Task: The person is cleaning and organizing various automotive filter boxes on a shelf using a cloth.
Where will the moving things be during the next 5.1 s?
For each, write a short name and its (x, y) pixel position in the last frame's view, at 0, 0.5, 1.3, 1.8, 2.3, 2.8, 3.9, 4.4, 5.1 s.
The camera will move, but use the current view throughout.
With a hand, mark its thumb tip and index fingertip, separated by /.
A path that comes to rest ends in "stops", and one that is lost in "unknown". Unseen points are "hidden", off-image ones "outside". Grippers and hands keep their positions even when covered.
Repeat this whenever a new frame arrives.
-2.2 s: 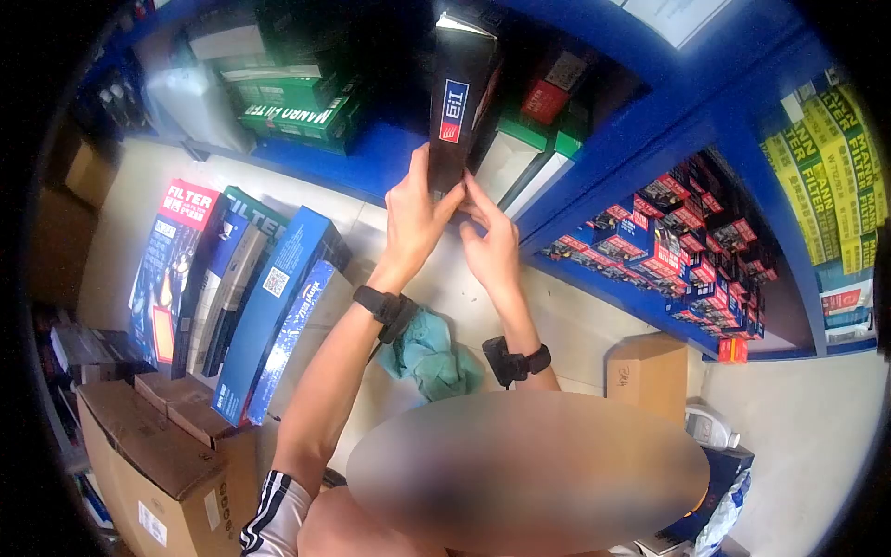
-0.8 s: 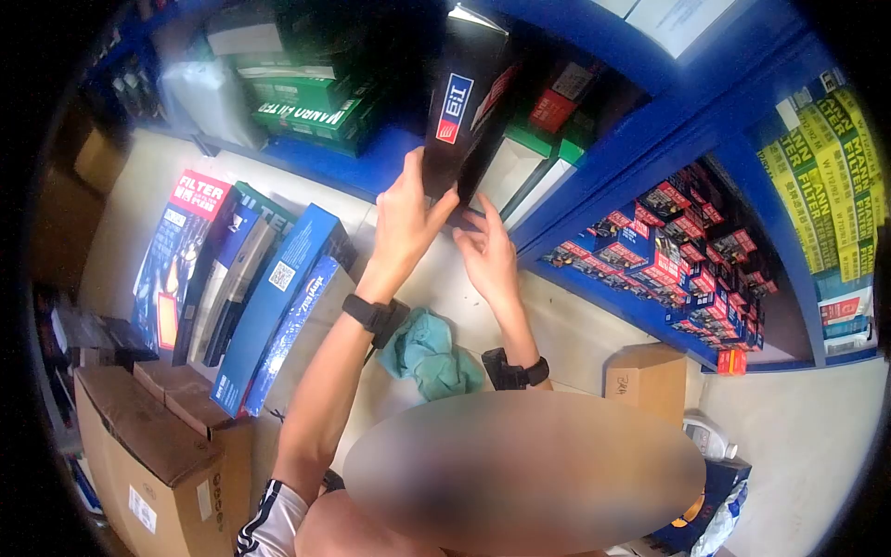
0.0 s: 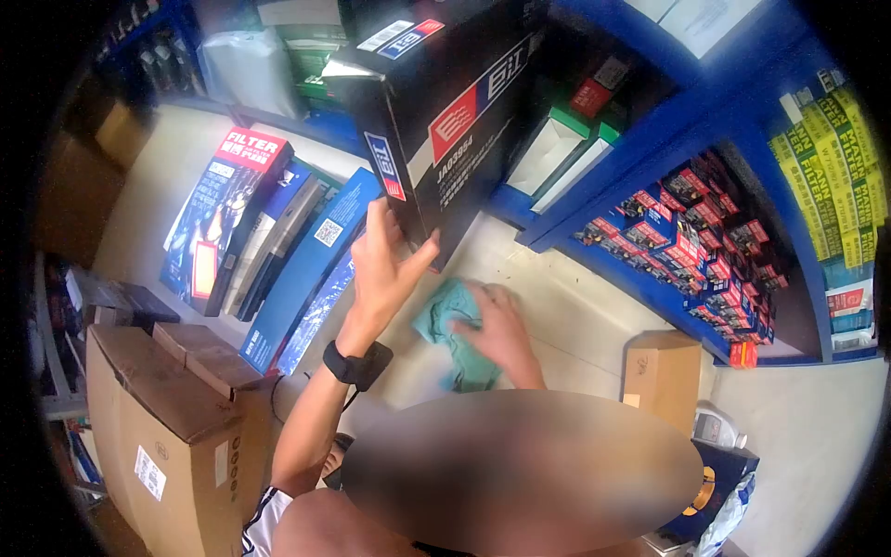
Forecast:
black air filter box: (445, 125) (420, 149) (430, 242) (463, 251) (424, 279) (447, 232) (458, 213) (428, 248) (439, 222)
teal cleaning cloth: (457, 331) (454, 330) (482, 318) (488, 324) (542, 285) (406, 278) (417, 275) (526, 149) (409, 241)
left hand: (433, 232)/(401, 193) (401, 285)/(366, 255) (383, 372)/(359, 360) (390, 362)/(360, 321) (373, 376)/(354, 336) (373, 362)/(350, 331) (375, 361)/(350, 337) (365, 356)/(339, 331) (363, 357)/(336, 332)
right hand: (454, 320)/(466, 278) (462, 345)/(459, 310) (487, 315)/(493, 277) (501, 309)/(503, 267) (549, 335)/(567, 288) (385, 345)/(372, 313) (394, 344)/(387, 315) (510, 156)/(526, 133) (400, 315)/(384, 269)

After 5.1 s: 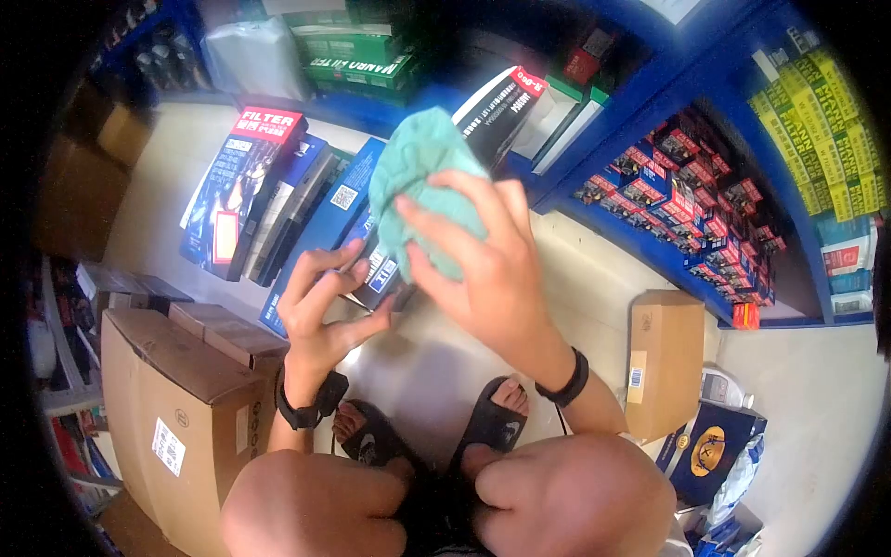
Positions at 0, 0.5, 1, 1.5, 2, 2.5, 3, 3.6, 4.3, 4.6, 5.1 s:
black air filter box: (452, 167) (375, 195) (368, 202) (373, 207) (399, 229) (412, 256) (404, 258) (407, 256) (402, 260) stops
teal cleaning cloth: (425, 188) (404, 150) (350, 182) (382, 150) (384, 175) (388, 216) (479, 210) (464, 203) (452, 213) (442, 235) (484, 257)
left hand: (385, 297)/(360, 272) (307, 235)/(288, 229) (290, 251)/(277, 250) (308, 255)/(291, 242) (357, 232)/(322, 212) (367, 274)/(337, 229) (359, 290)/(332, 234) (359, 286)/(334, 234) (353, 283)/(325, 240) (354, 275)/(339, 243) (347, 274)/(338, 249)
right hand: (422, 245)/(409, 200) (394, 197)/(398, 165) (360, 223)/(352, 200) (371, 182)/(379, 140) (382, 215)/(384, 169) (395, 248)/(396, 206) (474, 199)/(484, 180) (460, 202)/(468, 179) (451, 237)/(457, 209) (446, 267)/(451, 242) (481, 285)/(486, 264)

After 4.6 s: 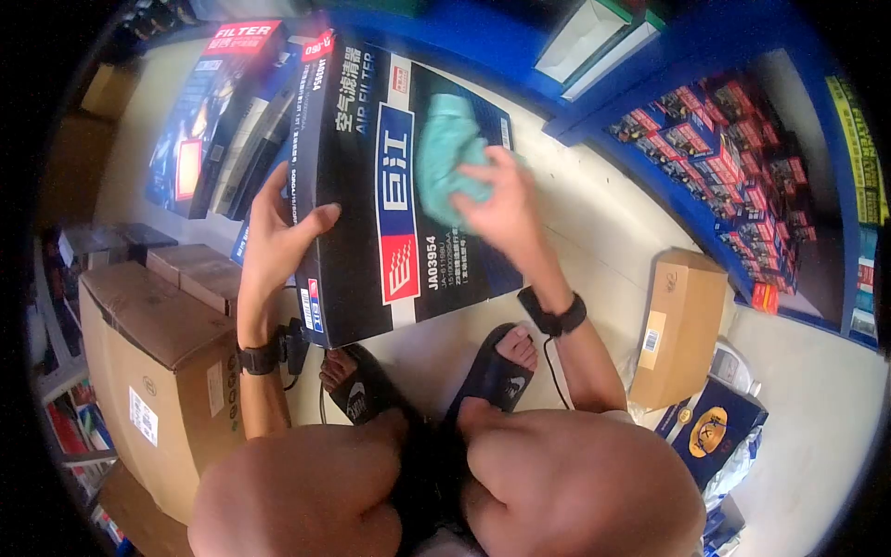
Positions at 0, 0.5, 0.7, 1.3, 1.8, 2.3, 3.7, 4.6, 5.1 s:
black air filter box: (400, 185) (396, 191) (397, 192) (388, 194) (372, 205) (386, 202) (390, 190) (388, 182) (394, 169)
teal cleaning cloth: (451, 156) (500, 186) (458, 206) (465, 224) (462, 236) (450, 257) (507, 150) (483, 144) (464, 190)
left hand: (334, 202)/(320, 164) (327, 201)/(318, 171) (327, 200)/(314, 170) (326, 210)/(301, 175) (327, 273)/(300, 187) (330, 264)/(337, 206) (326, 274)/(329, 196) (333, 257)/(297, 183) (355, 238)/(330, 172)
right hand: (454, 195)/(462, 165) (494, 219)/(502, 194) (461, 251)/(462, 220) (471, 265)/(466, 238) (468, 280)/(458, 249) (466, 300)/(453, 283) (500, 152)/(511, 132) (482, 175)/(486, 143) (464, 250)/(467, 194)

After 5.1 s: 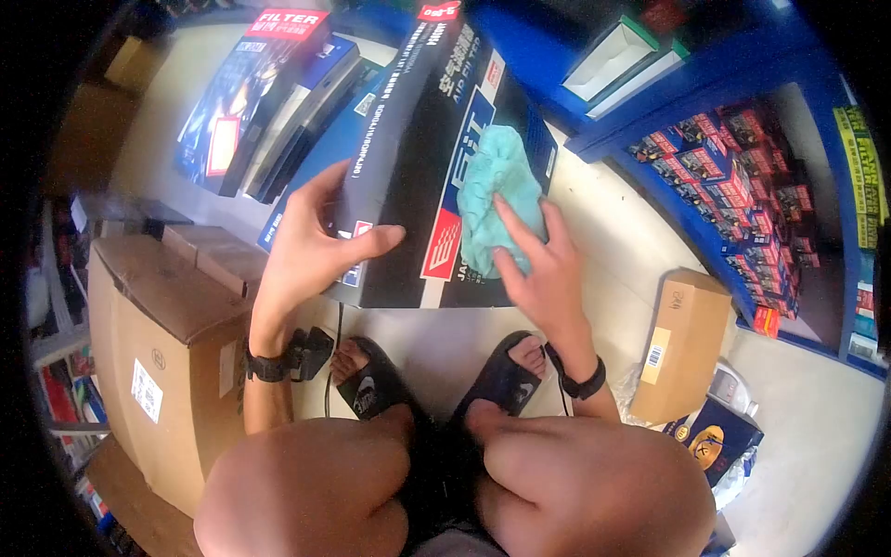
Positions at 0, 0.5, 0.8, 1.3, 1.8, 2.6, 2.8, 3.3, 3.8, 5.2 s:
black air filter box: (439, 167) (572, 176) (596, 190) (625, 177) (611, 178) (566, 171) (563, 173) (537, 175) (529, 171) (490, 164)
teal cleaning cloth: (497, 195) (624, 211) (658, 216) (690, 181) (667, 176) (600, 164) (575, 179) (537, 161) (560, 168) (496, 158)
left hand: (398, 228)/(373, 164) (540, 267)/(505, 135) (527, 156)/(522, 93) (548, 72)/(545, 35) (507, 90)/(502, 54) (495, 163)/(472, 96) (486, 173)/(469, 101) (433, 181)/(409, 105) (436, 170)/(420, 96) (407, 183)/(372, 126)
right hand: (493, 252)/(500, 199) (504, 301)/(569, 232) (621, 280)/(624, 262) (653, 297)/(686, 239) (678, 250)/(701, 246) (540, 193)/(603, 149) (511, 207)/(521, 166) (502, 193)/(537, 139) (555, 165)/(576, 122) (496, 144)/(497, 108)

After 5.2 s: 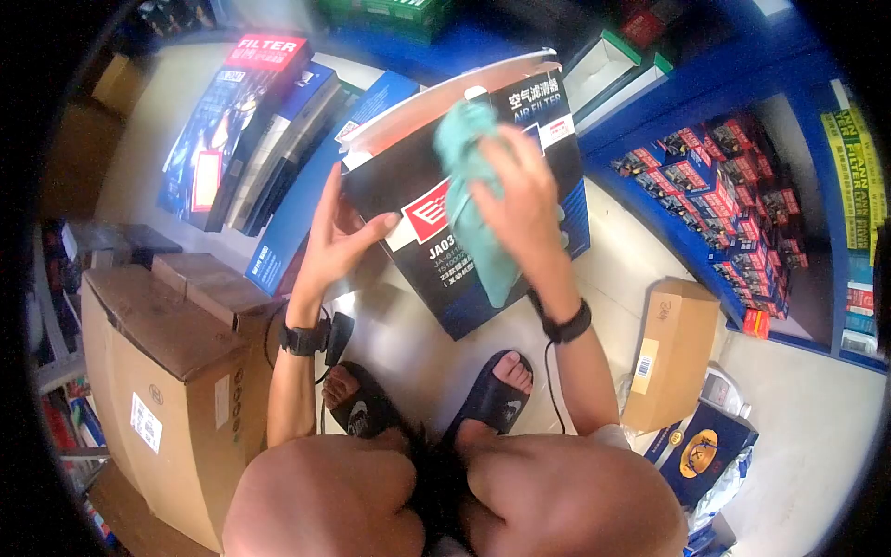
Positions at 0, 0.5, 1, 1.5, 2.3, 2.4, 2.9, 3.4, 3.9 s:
black air filter box: (471, 192) (477, 192) (485, 203) (495, 199) (499, 190) (497, 192) (474, 198) (476, 185) (406, 161)
teal cleaning cloth: (476, 188) (441, 243) (416, 196) (425, 225) (447, 227) (458, 227) (547, 212) (454, 250) (434, 222)
left hand: (389, 215)/(352, 156) (368, 203)/(349, 159) (374, 182)/(373, 143) (384, 181)/(372, 145) (384, 184)/(360, 140) (413, 206)/(368, 135) (409, 204)/(363, 144) (395, 202)/(352, 144) (358, 233)/(302, 174)
right hand: (475, 173)/(476, 136) (432, 261)/(411, 223) (416, 226)/(384, 186) (419, 230)/(390, 203) (445, 233)/(428, 193) (452, 232)/(437, 192) (548, 185)/(557, 161) (459, 266)/(439, 228) (434, 228)/(439, 183)

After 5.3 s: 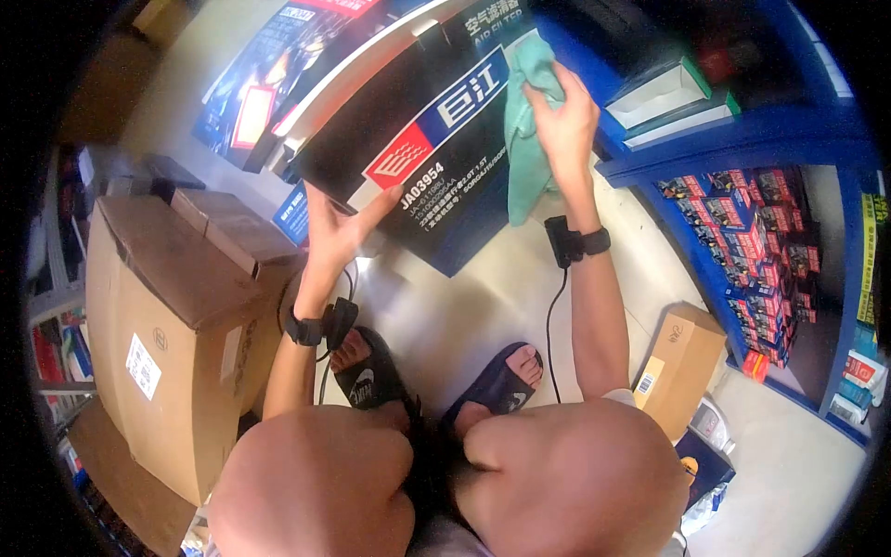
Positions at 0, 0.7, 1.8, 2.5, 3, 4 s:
teal cleaning cloth: (528, 118) (542, 155) (520, 139) (540, 151) (550, 173) (484, 175)
left hand: (397, 189)/(349, 136) (394, 202)/(342, 148) (379, 194)/(364, 149) (384, 198)/(369, 153) (381, 200)/(369, 155) (383, 199)/(362, 151)
right hand: (535, 87)/(553, 62) (541, 139)/(558, 103) (519, 136)/(530, 91) (544, 114)/(551, 85) (556, 136)/(561, 116) (477, 200)/(473, 150)

